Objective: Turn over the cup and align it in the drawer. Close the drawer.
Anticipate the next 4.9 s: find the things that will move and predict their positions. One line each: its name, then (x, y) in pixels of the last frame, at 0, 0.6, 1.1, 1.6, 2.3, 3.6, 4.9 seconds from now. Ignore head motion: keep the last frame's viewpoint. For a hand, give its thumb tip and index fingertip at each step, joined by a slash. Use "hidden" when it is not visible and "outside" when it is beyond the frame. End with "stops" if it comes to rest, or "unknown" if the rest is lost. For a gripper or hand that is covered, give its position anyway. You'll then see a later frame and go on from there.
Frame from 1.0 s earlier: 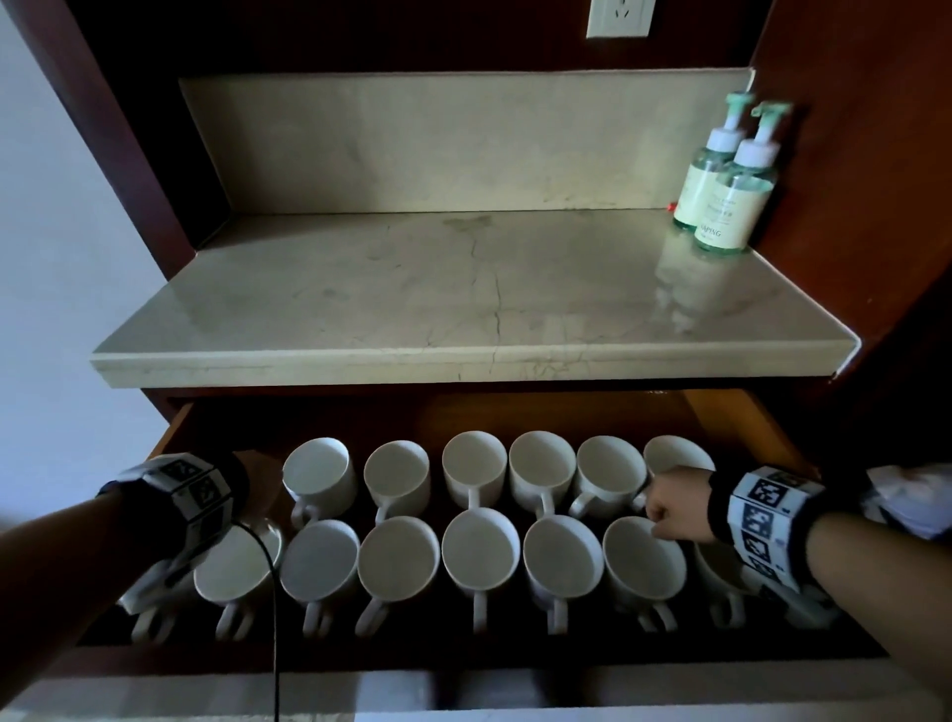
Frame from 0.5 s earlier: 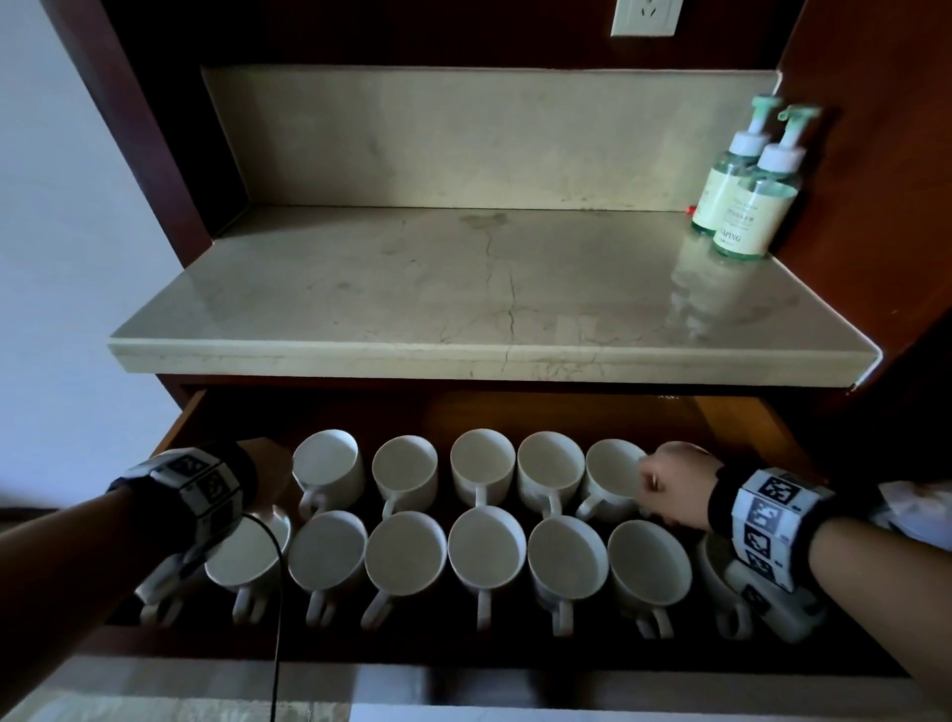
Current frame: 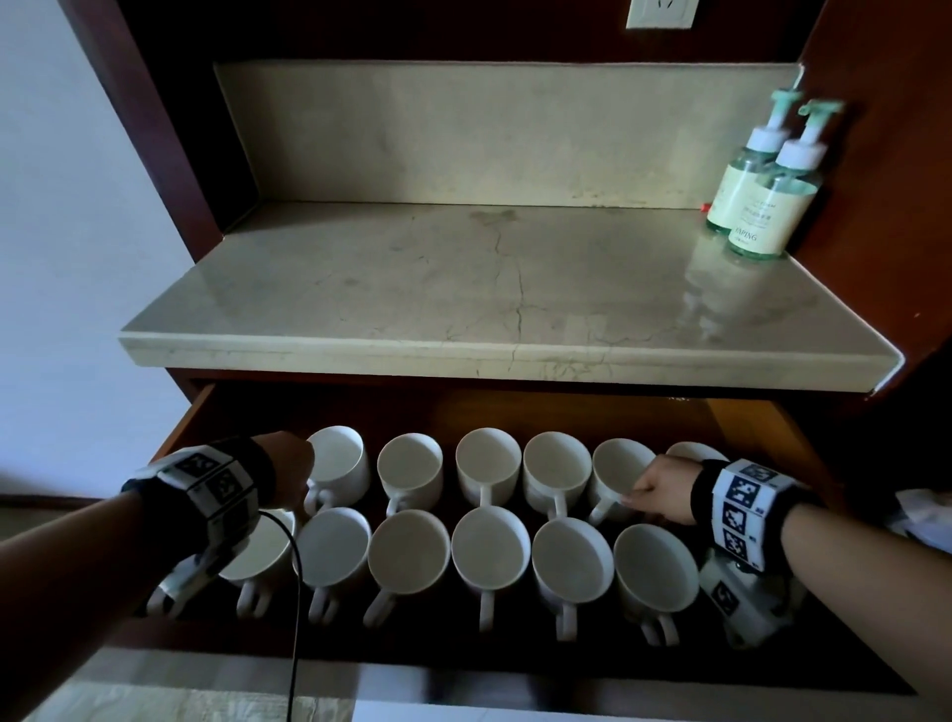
white mug: (696, 457) (696, 457) (702, 463) (712, 471) (716, 477) (728, 514) hidden
white mug: (336, 464) (339, 463) (341, 464) (345, 464) (351, 468) (320, 504) hidden
dark wooden drawer: (491, 543) (491, 543) (491, 543) (491, 543) (491, 543) (487, 571) (472, 462)
left hand: (307, 498)/(291, 487) (314, 493)/(308, 479) (325, 484)/(320, 475) (336, 489)/(329, 476) (373, 485)/(363, 479) (484, 662)/(481, 634) (474, 444)/(422, 347)
right hand: (616, 497)/(649, 517) (644, 491)/(639, 488) (694, 479)/(703, 471) (735, 489)/(753, 504) (755, 499)/(738, 475) (675, 682)/(685, 634) (538, 483)/(575, 375)

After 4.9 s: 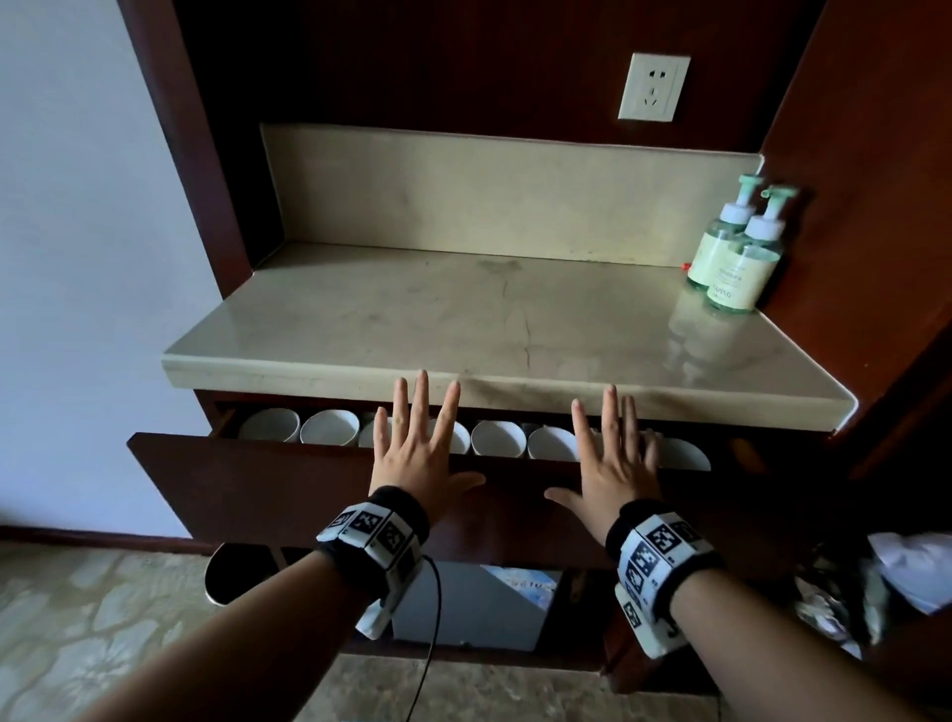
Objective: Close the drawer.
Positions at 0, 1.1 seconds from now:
dark wooden drawer: (483, 484) (501, 446)
left hand: (487, 466)/(444, 376) (478, 432)/(454, 369)
right hand: (542, 506)/(577, 407) (536, 451)/(559, 373)

